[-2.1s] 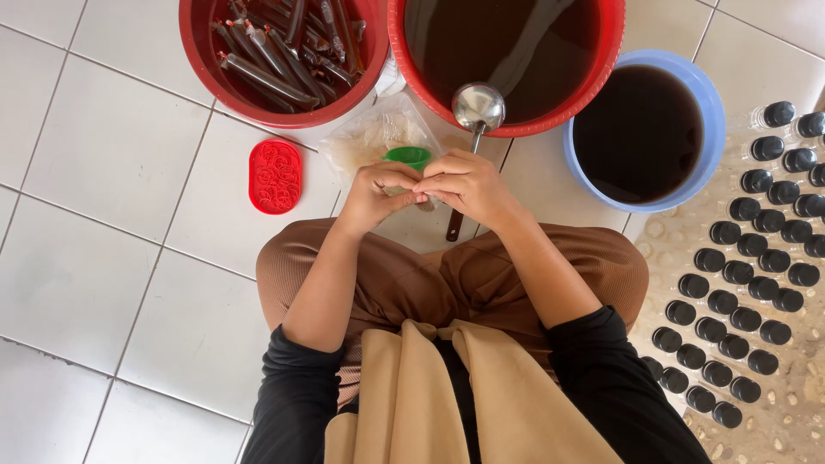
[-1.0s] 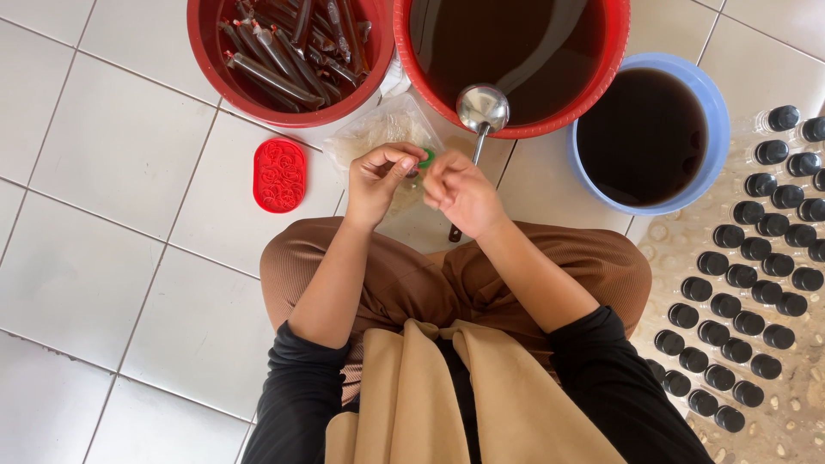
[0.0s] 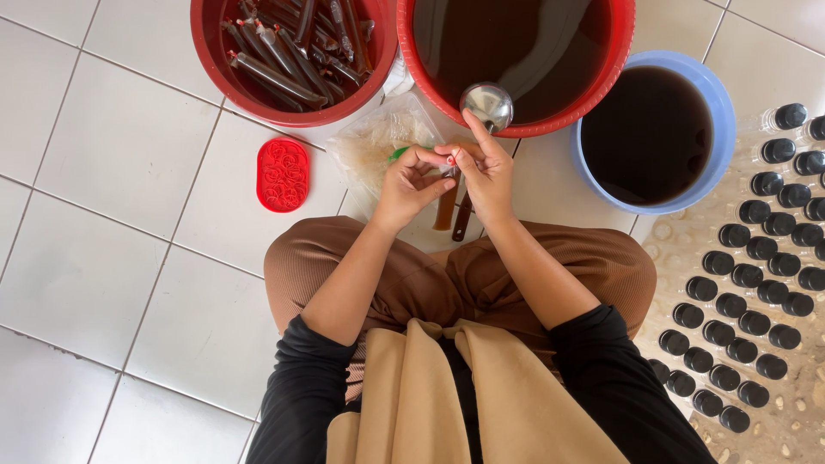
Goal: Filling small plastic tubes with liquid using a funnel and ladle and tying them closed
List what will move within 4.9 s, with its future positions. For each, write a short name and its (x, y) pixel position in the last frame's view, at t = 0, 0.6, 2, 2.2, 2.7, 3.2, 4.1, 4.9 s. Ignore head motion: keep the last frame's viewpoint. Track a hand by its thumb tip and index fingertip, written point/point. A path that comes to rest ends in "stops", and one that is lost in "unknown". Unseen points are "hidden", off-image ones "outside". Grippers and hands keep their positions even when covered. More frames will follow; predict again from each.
green plastic funnel: (400, 155) (400, 155) (400, 155) (400, 155) (424, 143) (441, 126) (409, 170) (429, 124)
clear plastic tube: (446, 201) (431, 206) (299, 73) (320, 70) stops
clear plastic tube: hidden hidden hidden hidden hidden (380, 138) (390, 157) (361, 127)
red rubber band: (450, 160) (443, 159) (244, 42) (274, 56) stops
left hand: (453, 183)/(444, 162) (448, 178)/(440, 164) (308, 70)/(253, 54) (315, 85)/(286, 68) (380, 158)/(380, 164) (371, 147)/(370, 137) (382, 130)/(364, 107) (359, 128)/(337, 111)
right hand: (455, 149)/(466, 111) (440, 162)/(451, 129) (415, 197)/(409, 179) (414, 195)/(409, 177) (439, 177)/(431, 159) (456, 156)/(449, 141) (416, 196)/(413, 182) (438, 155)/(434, 148)

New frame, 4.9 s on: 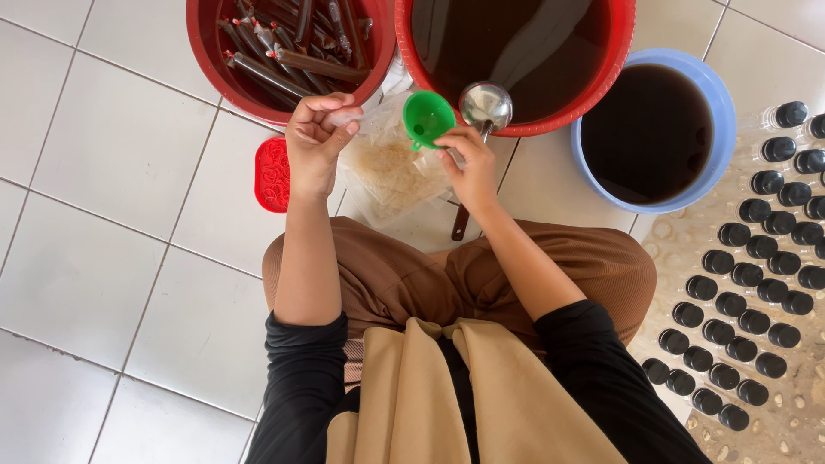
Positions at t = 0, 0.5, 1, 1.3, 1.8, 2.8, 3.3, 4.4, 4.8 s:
green plastic funnel: (429, 119) (442, 113) (444, 113) (444, 114) (438, 118) (442, 118) (385, 96) (402, 92) (427, 94)
metal ladle with brown handle: (483, 134) (483, 134) (483, 134) (483, 134) (483, 134) (483, 134) (481, 150) (555, 91) (587, 75)
clear plastic tube: (361, 121) (403, 146) (405, 144) (406, 146) (416, 160) (423, 166) hidden hidden hidden
left hand: (358, 123)/(337, 105) (416, 146)/(398, 118) (414, 141)/(389, 125) (413, 142)/(390, 127) (419, 152)/(404, 136) (429, 137)/(420, 139) (396, 122)/(387, 118) (406, 124)/(398, 122) (423, 125)/(414, 123)
right hand: (439, 150)/(435, 143) (472, 134)/(467, 131) (468, 135)/(465, 132) (468, 136)/(465, 134) (457, 144)/(453, 142) (446, 157)/(446, 147) (458, 211)/(458, 201) (565, 107)/(568, 92) (611, 74)/(610, 76)

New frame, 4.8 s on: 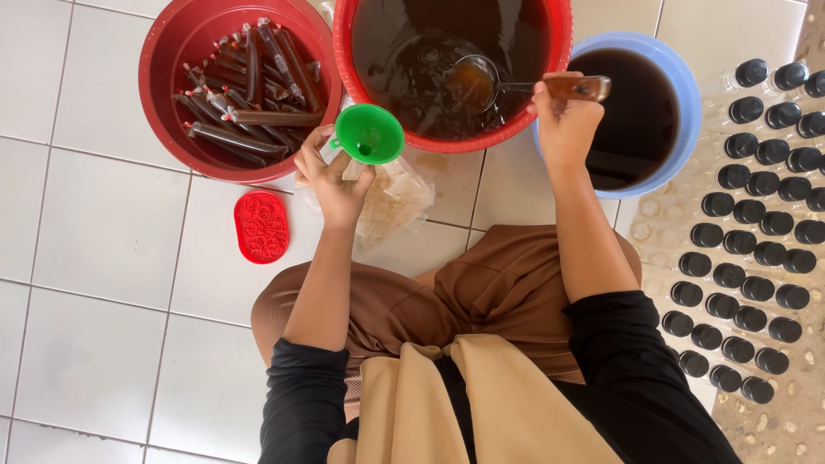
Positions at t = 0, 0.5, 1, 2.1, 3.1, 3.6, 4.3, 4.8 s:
green plastic funnel: (369, 134) (389, 131) (398, 129) (361, 140) (353, 132) (355, 133) (365, 129) (376, 144)
metal ladle with brown handle: (518, 88) (522, 91) (489, 99) (424, 170) (492, 105) (485, 110) (496, 112) (455, 146)
left hand: (372, 164)/(363, 164) (387, 155)/(381, 157) (393, 155)/(386, 147) (368, 146)/(357, 143) (365, 152)/(355, 150) (366, 151)/(356, 150) (374, 151)/(363, 147) (382, 155)/(370, 148)
right hand: (542, 81)/(543, 82) (564, 78)/(553, 86) (538, 87)/(533, 97) (449, 226)/(457, 207) (512, 116)/(511, 110) (503, 114)/(502, 107) (538, 112)/(532, 108) (494, 151)/(488, 142)

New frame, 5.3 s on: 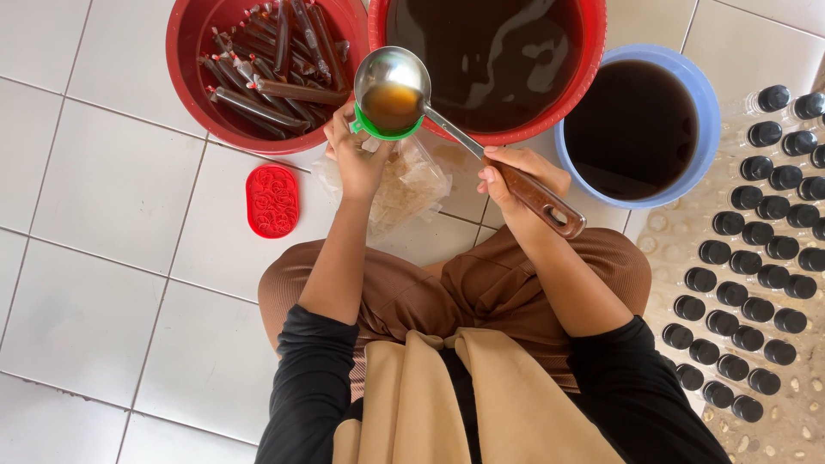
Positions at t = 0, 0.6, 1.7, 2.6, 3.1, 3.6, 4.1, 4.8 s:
green plastic funnel: (388, 124) (384, 125) (378, 126) (347, 98) (353, 107) (379, 129) (468, 48) (378, 162)
metal ladle with brown handle: (462, 138) (454, 141) (441, 147) (466, 160) (465, 155) (450, 167) stops
clear plastic tube: hidden hidden hidden (370, 147) (360, 157) (370, 165) (371, 159) (172, 192)
left hand: (399, 130)/(390, 125) (399, 130)/(388, 123) (393, 127)/(381, 126) (366, 123)/(362, 118) (366, 141)/(359, 142) (384, 164)/(379, 154) (381, 161)/(380, 154) (167, 174)/(158, 171)
right hand: (481, 167)/(483, 153) (475, 176)/(475, 163) (469, 194)/(465, 171) (456, 210)/(459, 208) (466, 223)/(458, 215) (390, 179)/(391, 126) (486, 54)/(487, 67) (296, 194)/(283, 191)

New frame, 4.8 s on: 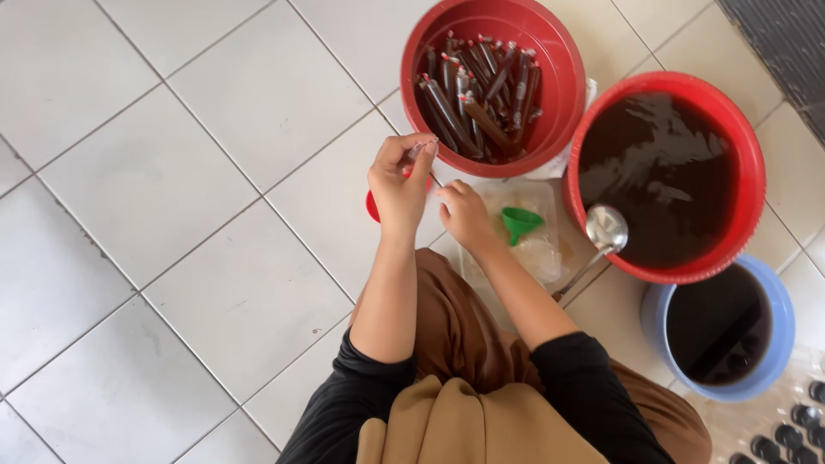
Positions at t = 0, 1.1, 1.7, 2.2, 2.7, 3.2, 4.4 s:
clear plastic tube: (427, 161) (412, 144) (565, 244) (571, 259) (569, 260) (571, 265) (566, 258)
red rubber band: hidden hidden (573, 243) (575, 256) (570, 256) (580, 255) (594, 247)
left hand: (435, 146)/(433, 140) (424, 130)/(425, 125) (569, 231)/(573, 230) (578, 259)/(583, 259) (570, 260)/(586, 246) (572, 261)/(584, 255) (576, 252)/(585, 238)
right hand: (441, 203)/(435, 195) (426, 175)/(427, 169) (571, 247)/(578, 235) (567, 260)/(574, 256) (563, 258)/(571, 256) (582, 255)/(586, 254) (598, 253)/(600, 247)

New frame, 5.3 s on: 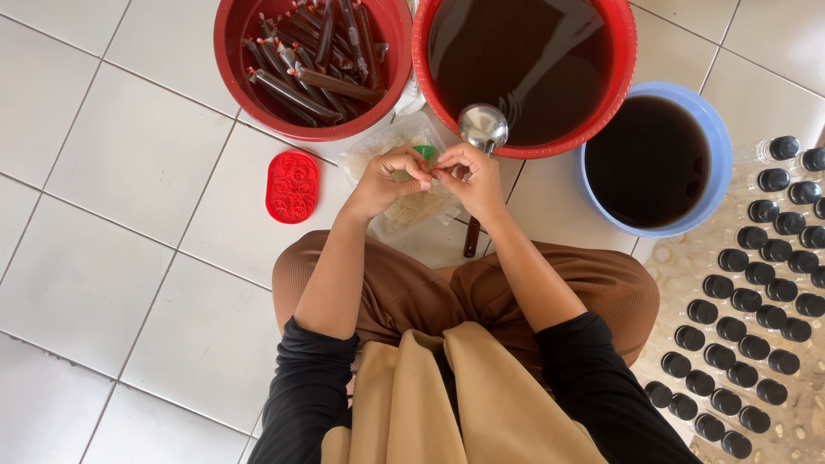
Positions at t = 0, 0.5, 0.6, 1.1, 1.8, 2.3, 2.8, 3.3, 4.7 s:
clear plastic tube: (427, 184) (421, 195) (413, 184) (406, 184) (545, 303) (574, 233) (568, 239) (526, 265) (457, 212)
left hand: (434, 189)/(429, 183) (430, 181)/(423, 175) (425, 176)/(420, 172) (395, 140)/(392, 145) (515, 217)/(514, 212) (529, 184)/(523, 182) (509, 171)/(508, 169) (489, 165)/(488, 171) (461, 202)/(449, 208)
right hand: (429, 173)/(438, 162) (466, 154)/(463, 147) (477, 145)/(470, 144) (503, 142)/(489, 141) (435, 231)/(447, 221) (457, 244)/(460, 251) (477, 210)/(486, 218) (479, 185)/(468, 195) (427, 222)/(469, 144)

